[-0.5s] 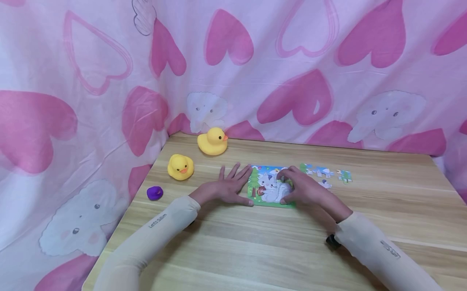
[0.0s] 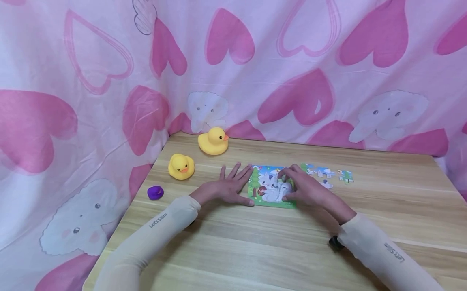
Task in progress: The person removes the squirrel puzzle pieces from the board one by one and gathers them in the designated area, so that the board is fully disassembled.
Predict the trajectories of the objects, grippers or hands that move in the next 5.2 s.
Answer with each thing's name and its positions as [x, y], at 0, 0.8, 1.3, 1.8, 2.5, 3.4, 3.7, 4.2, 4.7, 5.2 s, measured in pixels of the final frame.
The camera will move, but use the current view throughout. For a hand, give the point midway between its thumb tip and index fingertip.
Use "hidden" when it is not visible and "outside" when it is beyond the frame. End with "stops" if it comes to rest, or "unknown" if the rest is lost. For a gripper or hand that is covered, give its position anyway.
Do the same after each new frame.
puzzle piece with white tail curl: [286, 184] [286, 184] [297, 189] [334, 192] [348, 195] stops
right hand: [282, 189] [283, 187] [299, 189] [336, 193] [349, 196] [321, 195] [302, 197] [278, 200] [263, 200] [259, 198]

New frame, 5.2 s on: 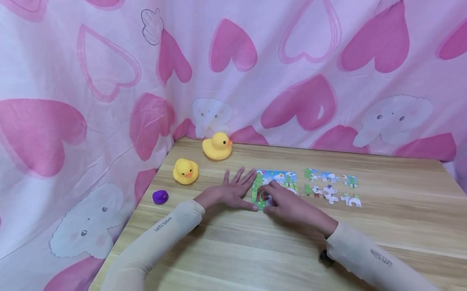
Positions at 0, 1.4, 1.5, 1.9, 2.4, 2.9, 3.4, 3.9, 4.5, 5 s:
puzzle piece with brown acorn and tree trunk: [262, 197] [269, 198] [274, 198] [302, 201] [313, 206] [313, 208] hidden hidden hidden hidden
right hand: [262, 202] [271, 197] [276, 197] [305, 201] [315, 207] [315, 209] [295, 203] [276, 204] stops

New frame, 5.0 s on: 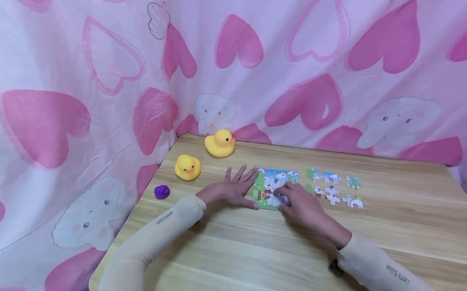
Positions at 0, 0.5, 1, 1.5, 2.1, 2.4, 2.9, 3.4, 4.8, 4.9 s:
puzzle piece with white squirrel body: [276, 200] [276, 200] [277, 199] [286, 200] [321, 207] [339, 212] [337, 216] stops
right hand: [278, 202] [278, 202] [278, 202] [287, 202] [323, 208] [340, 214] [339, 217] [331, 214] [292, 199] [292, 199]

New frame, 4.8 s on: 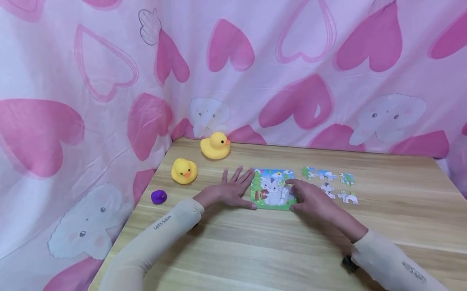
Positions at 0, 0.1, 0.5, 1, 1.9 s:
puzzle piece with tail base and grass: [287, 198] [288, 198] [287, 197] [288, 197] [335, 205]
right hand: [289, 197] [288, 198] [289, 200] [289, 199] [335, 205]

